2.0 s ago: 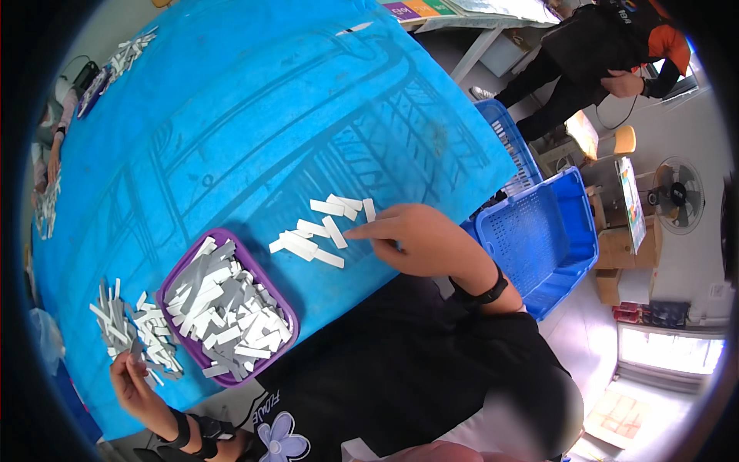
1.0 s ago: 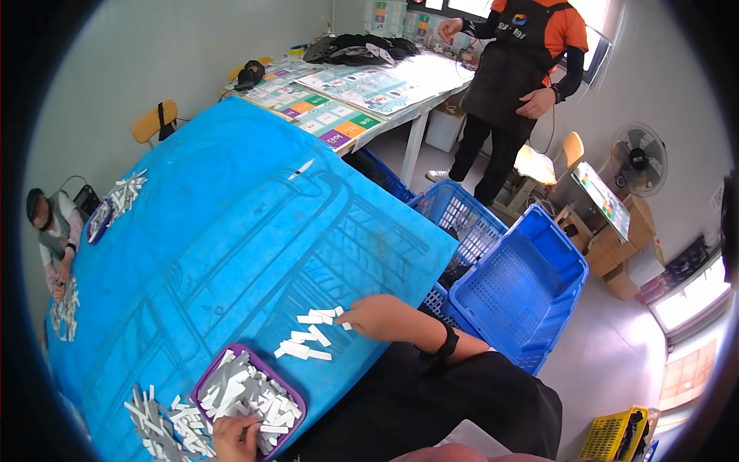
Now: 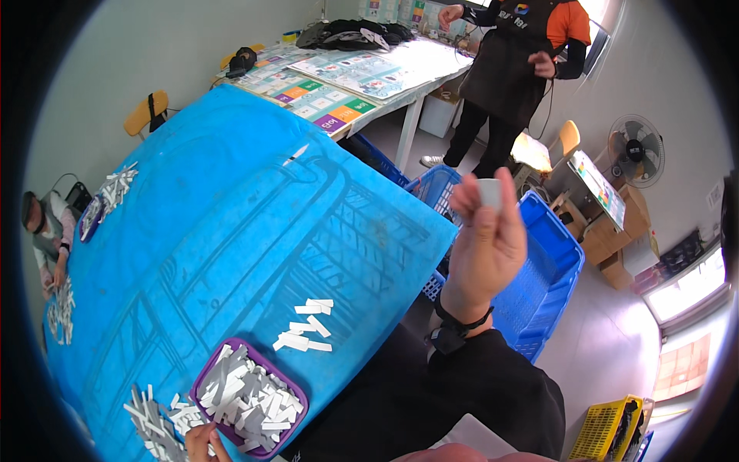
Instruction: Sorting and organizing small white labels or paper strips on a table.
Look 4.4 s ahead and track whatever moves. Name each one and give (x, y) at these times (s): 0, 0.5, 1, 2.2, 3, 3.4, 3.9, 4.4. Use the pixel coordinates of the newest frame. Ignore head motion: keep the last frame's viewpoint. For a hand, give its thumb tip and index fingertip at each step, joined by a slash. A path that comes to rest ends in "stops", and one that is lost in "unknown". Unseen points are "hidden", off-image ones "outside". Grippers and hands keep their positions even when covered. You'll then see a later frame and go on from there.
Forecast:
short white paper strip: (490, 194) (558, 248) (358, 243) (344, 292) stops
left hand: (213, 432)/(211, 425) (202, 435)/(200, 430) (202, 438)/(193, 432) (209, 434)/(201, 425) (202, 429)/(201, 421) (196, 426)/(195, 421) (172, 425)/(163, 421) (165, 423)/(162, 420)
right hand: (487, 208)/(489, 173) (531, 252)/(567, 231) (375, 244)/(371, 230) (436, 215)/(474, 162) (625, 314)/(645, 280) (597, 307)/(631, 272) (557, 438)/(519, 452) (521, 339)/(588, 325)

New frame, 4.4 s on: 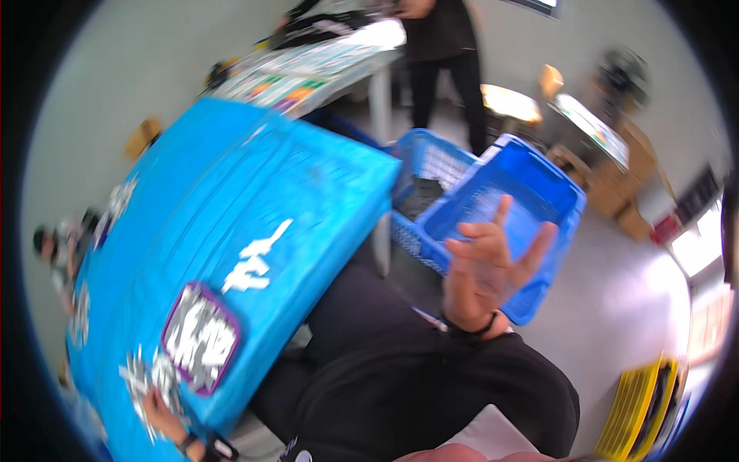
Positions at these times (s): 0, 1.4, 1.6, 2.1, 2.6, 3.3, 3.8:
grey and white label strip: hidden (196, 369) (194, 354) (197, 360) (214, 344) hidden hidden
left hand: (154, 391)/(152, 389) (203, 379)/(188, 370) (200, 370)/(184, 355) (202, 384)/(190, 373) (216, 371)/(211, 362) (194, 402)/(179, 390) (192, 402)/(180, 390)
right hand: (448, 251)/(535, 215) (210, 361)/(188, 363) (210, 355)/(195, 354) (205, 320)/(214, 307) (215, 324)/(208, 323) (233, 350)/(209, 342) (241, 404)/(220, 390)

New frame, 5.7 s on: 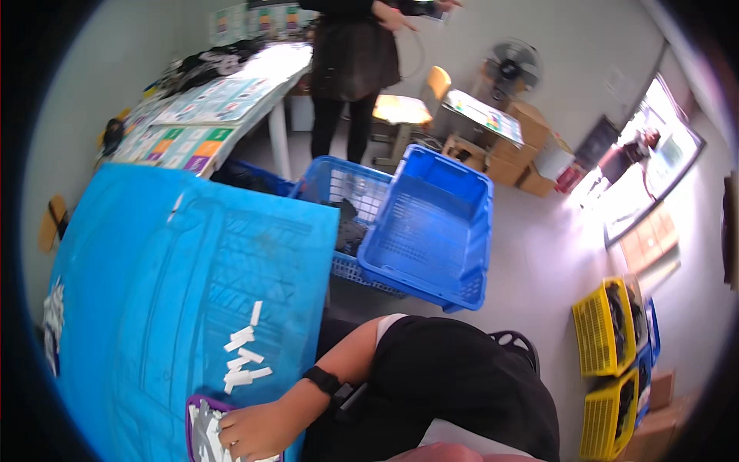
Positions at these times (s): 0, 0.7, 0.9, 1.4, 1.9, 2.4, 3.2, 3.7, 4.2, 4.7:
right hand: (249, 461)/(245, 453) (248, 448)/(247, 434) (251, 449)/(249, 434) (254, 450)/(251, 434) outside (253, 449)/(251, 441) outside/(244, 461) outside outside/(253, 458) outside/(255, 459)

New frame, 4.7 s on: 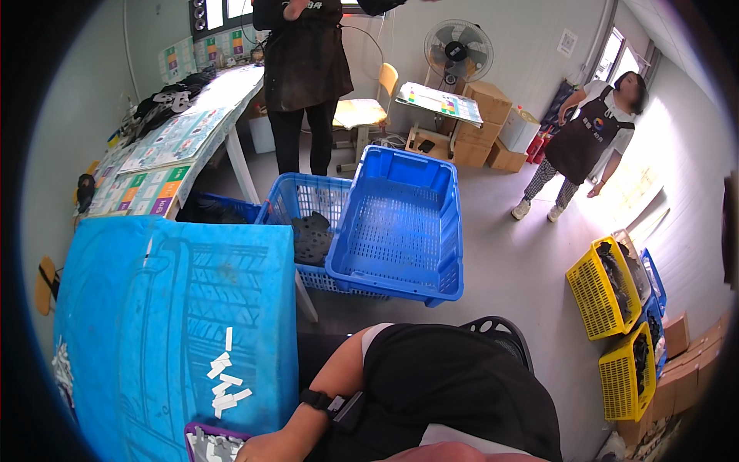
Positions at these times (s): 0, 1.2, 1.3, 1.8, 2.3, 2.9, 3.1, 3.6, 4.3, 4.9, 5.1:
right hand: outside (251, 435)/(244, 445) (249, 431)/(241, 440) (265, 443)/(254, 453) (251, 197)/(230, 189) (222, 289)/(220, 292) (216, 321)/(213, 321) (226, 311)/(224, 313) (220, 332)/(219, 333) (213, 394)/(208, 397) (226, 413)/(220, 416)

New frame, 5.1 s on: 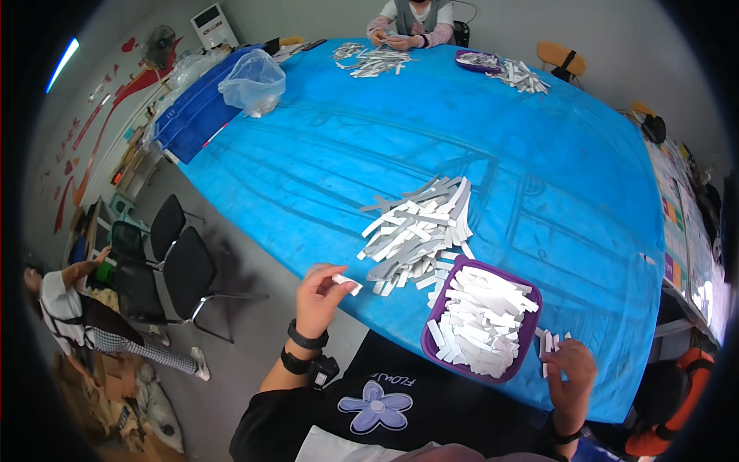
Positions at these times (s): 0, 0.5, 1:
white label strip: (346, 283) (486, 355) (499, 347)
left hand: (352, 286)/(348, 270) (480, 355)/(483, 348) (468, 350)/(473, 346)
right hand: (547, 360)/(549, 355) (478, 358)/(479, 335) (510, 346)/(513, 341)

